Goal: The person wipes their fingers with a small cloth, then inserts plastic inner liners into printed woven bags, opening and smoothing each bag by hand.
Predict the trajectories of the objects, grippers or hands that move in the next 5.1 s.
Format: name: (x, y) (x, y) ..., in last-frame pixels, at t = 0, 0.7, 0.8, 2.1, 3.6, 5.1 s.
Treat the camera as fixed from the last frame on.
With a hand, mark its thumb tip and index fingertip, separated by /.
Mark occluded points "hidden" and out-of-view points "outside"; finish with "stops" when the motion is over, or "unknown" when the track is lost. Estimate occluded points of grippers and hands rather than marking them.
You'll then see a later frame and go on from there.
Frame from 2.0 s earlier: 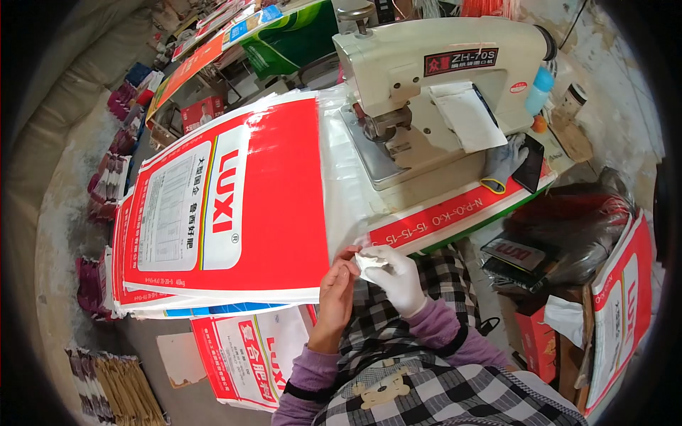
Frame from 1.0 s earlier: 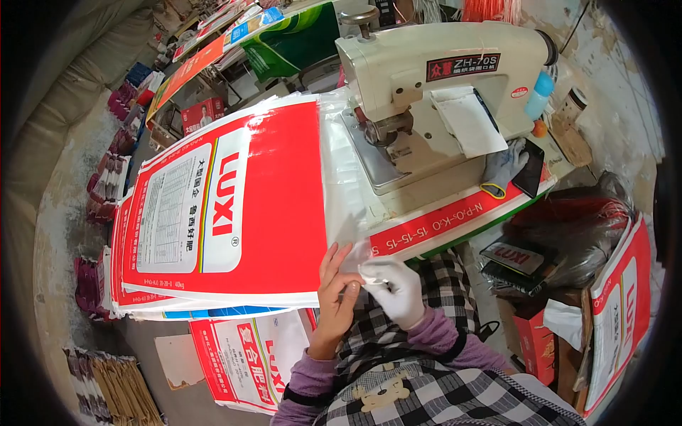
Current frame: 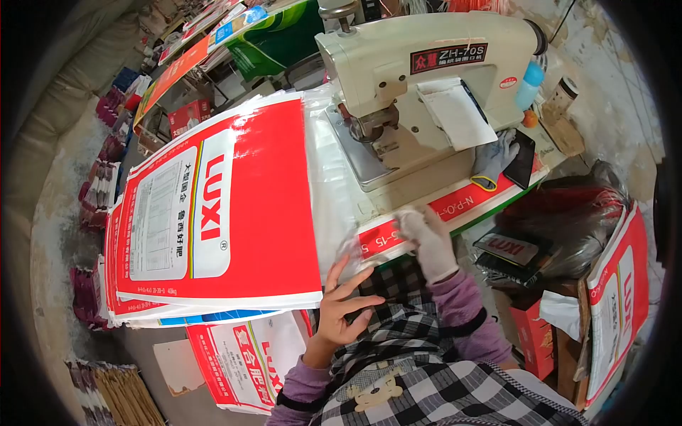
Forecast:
small crumpled white cloth: (406, 222) (464, 166) stops
red and white LUXI woven bag with plastic liner: (224, 204) (218, 202) (215, 204) (215, 191) (217, 192) (205, 243)
left hand: (372, 310)/(380, 297) (315, 247)/(311, 247) (313, 248)/(312, 246) (289, 247)/(291, 250) (281, 265)/(272, 234) (231, 395)/(207, 380)
right hand: (408, 214)/(401, 212) (359, 242)/(362, 222) (338, 235)/(343, 223) (331, 232)/(336, 228) (296, 280)/(300, 274) (309, 197)/(306, 183)

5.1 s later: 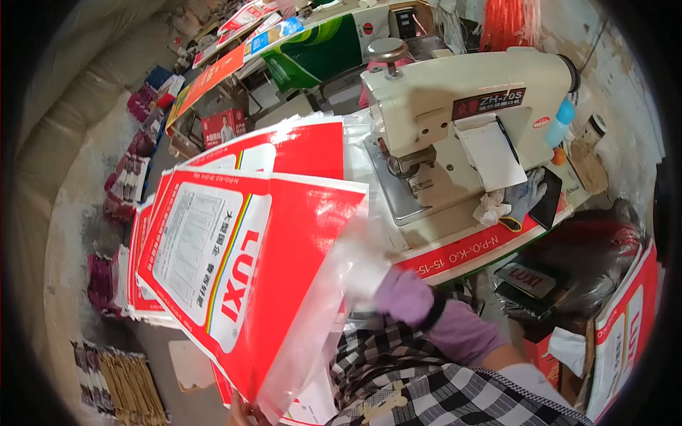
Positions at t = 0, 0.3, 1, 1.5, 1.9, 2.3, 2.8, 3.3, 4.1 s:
red and white LUXI woven bag with plastic liner: (247, 272) (242, 276) (243, 280) (329, 237) (353, 245) (351, 247) (345, 249) (342, 247) (359, 243)
left hand: (254, 404)/(234, 390) (241, 401)/(215, 381) (246, 412)/(235, 399) (327, 143)/(334, 132) (360, 162)/(370, 143) (361, 165)/(373, 156) (364, 173)/(364, 168) (349, 168)/(357, 170) (374, 166)/(383, 166)
right hand: (347, 232)/(345, 218) (379, 210)/(377, 188) (354, 223)/(327, 206) (457, 295)/(454, 282) (472, 321)/(471, 309) (472, 317)/(470, 306) (473, 318)/(470, 306) (471, 318)/(467, 303) (471, 325)/(467, 312)

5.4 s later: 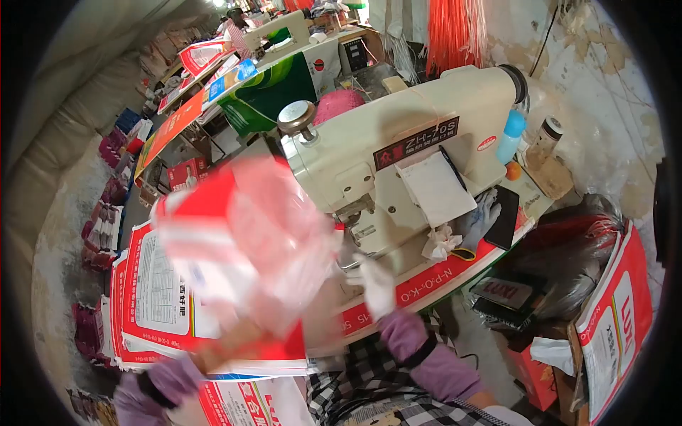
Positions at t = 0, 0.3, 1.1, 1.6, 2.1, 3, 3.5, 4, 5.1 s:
red and white LUXI woven bag with plastic liner: (247, 240) (249, 290) (268, 288) (268, 295) (261, 293) (257, 286) (263, 286) (264, 288) (248, 257)
left hand: (288, 327)/(282, 317) (346, 367)/(339, 367) (375, 359)/(364, 353) (368, 387)/(370, 377) (346, 366)/(352, 360) (357, 357)/(352, 341) (349, 357)/(352, 351) (371, 373)/(377, 368) (155, 168)/(153, 151)
right hand: (337, 282)/(336, 268) (351, 302)/(336, 301) (363, 353)/(359, 333) (353, 332)/(360, 310) (345, 277)/(351, 278) (372, 352)/(364, 354) (375, 350)/(367, 352) (351, 292)/(363, 264) (364, 283)/(365, 272)

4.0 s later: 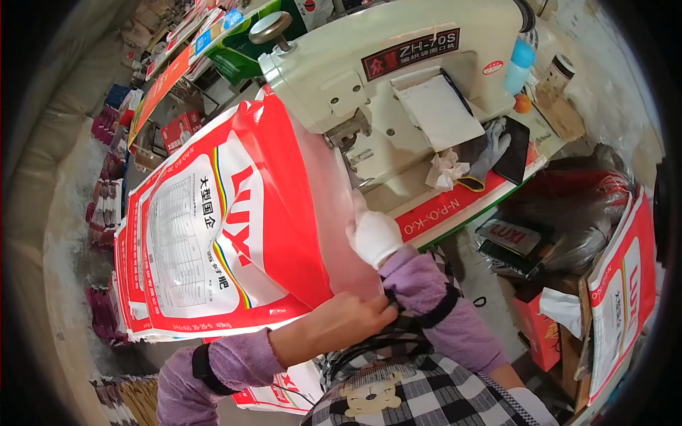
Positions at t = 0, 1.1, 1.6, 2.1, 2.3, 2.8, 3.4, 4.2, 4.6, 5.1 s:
red and white LUXI woven bag with plastic liner: (250, 224) (232, 193) (206, 227) (204, 272) (203, 264) (221, 265) (210, 189) (204, 386) (250, 383) (246, 376)
left hand: (371, 317)/(378, 311) (137, 123)/(134, 107) (122, 291)/(116, 267) (306, 180)/(310, 165) (311, 180)/(301, 154) (352, 300)/(349, 276) (194, 298)/(184, 273) outside outside (284, 396)/(272, 393)
right hand: (348, 224)/(361, 192) (359, 209)/(361, 197) (345, 317)/(337, 302) (369, 315)/(373, 315) (369, 315)/(381, 319) (395, 306)/(398, 304) (296, 265)/(298, 258) (260, 341)/(252, 335) (294, 314)/(293, 309) (289, 327)/(286, 323)

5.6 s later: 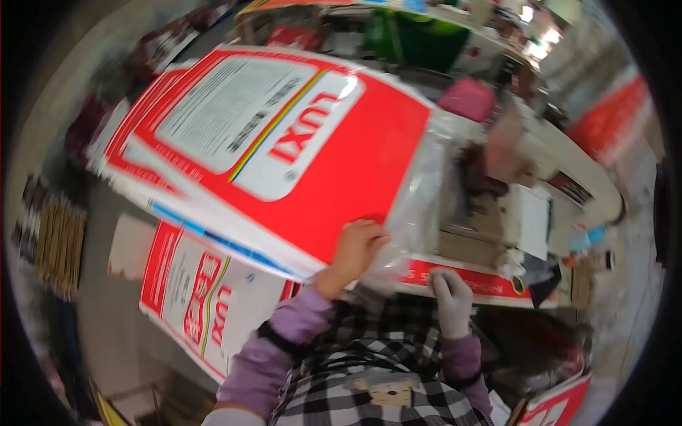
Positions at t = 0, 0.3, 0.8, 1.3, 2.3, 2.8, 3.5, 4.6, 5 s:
red and white LUXI woven bag with plastic liner: (298, 144) (298, 154) (288, 166) (319, 138) (372, 137) (367, 156) (389, 184) (432, 215) (462, 227)
left hand: (386, 237)/(382, 237) (374, 211)/(369, 212) (368, 213)/(368, 215) (322, 209)/(322, 231) (347, 234)/(338, 241) (349, 253)/(347, 249) (209, 346)/(218, 333) (434, 133)/(447, 137) (449, 170)/(456, 176)
right hand: (432, 278)/(427, 274) (398, 226)/(394, 227) (377, 224)/(378, 216) (382, 243)/(386, 241) (356, 268)/(350, 260) (335, 221)/(334, 219) (453, 204)/(481, 198) (451, 331)/(455, 316) (435, 350)/(437, 338)

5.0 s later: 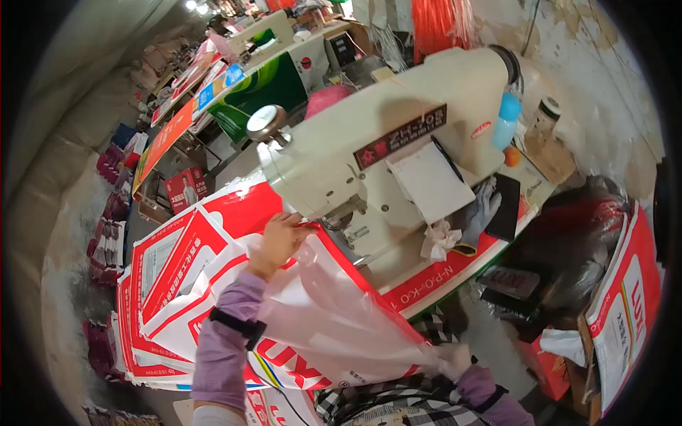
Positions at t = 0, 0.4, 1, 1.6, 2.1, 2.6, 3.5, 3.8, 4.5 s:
red and white LUXI woven bag with plastic liner: (293, 309) (281, 294) (242, 295) (259, 302) (278, 308) (267, 299) (255, 297) (266, 303) (254, 281)
left hand: (303, 231)/(312, 230) (327, 259)/(325, 254) (328, 399)/(324, 405) (355, 380)/(360, 375) (372, 424)/(384, 412) (355, 392)/(346, 397) (368, 366)/(367, 362) (376, 389)/(372, 379) (341, 386)/(348, 375)
right hand: (431, 361)/(425, 350) (406, 360)/(400, 345) (323, 320)/(317, 311) (355, 380)/(345, 352) (364, 363)/(378, 323) (345, 287)/(343, 280) (361, 363)/(353, 349) (373, 333)/(376, 308) (345, 272)/(347, 239)

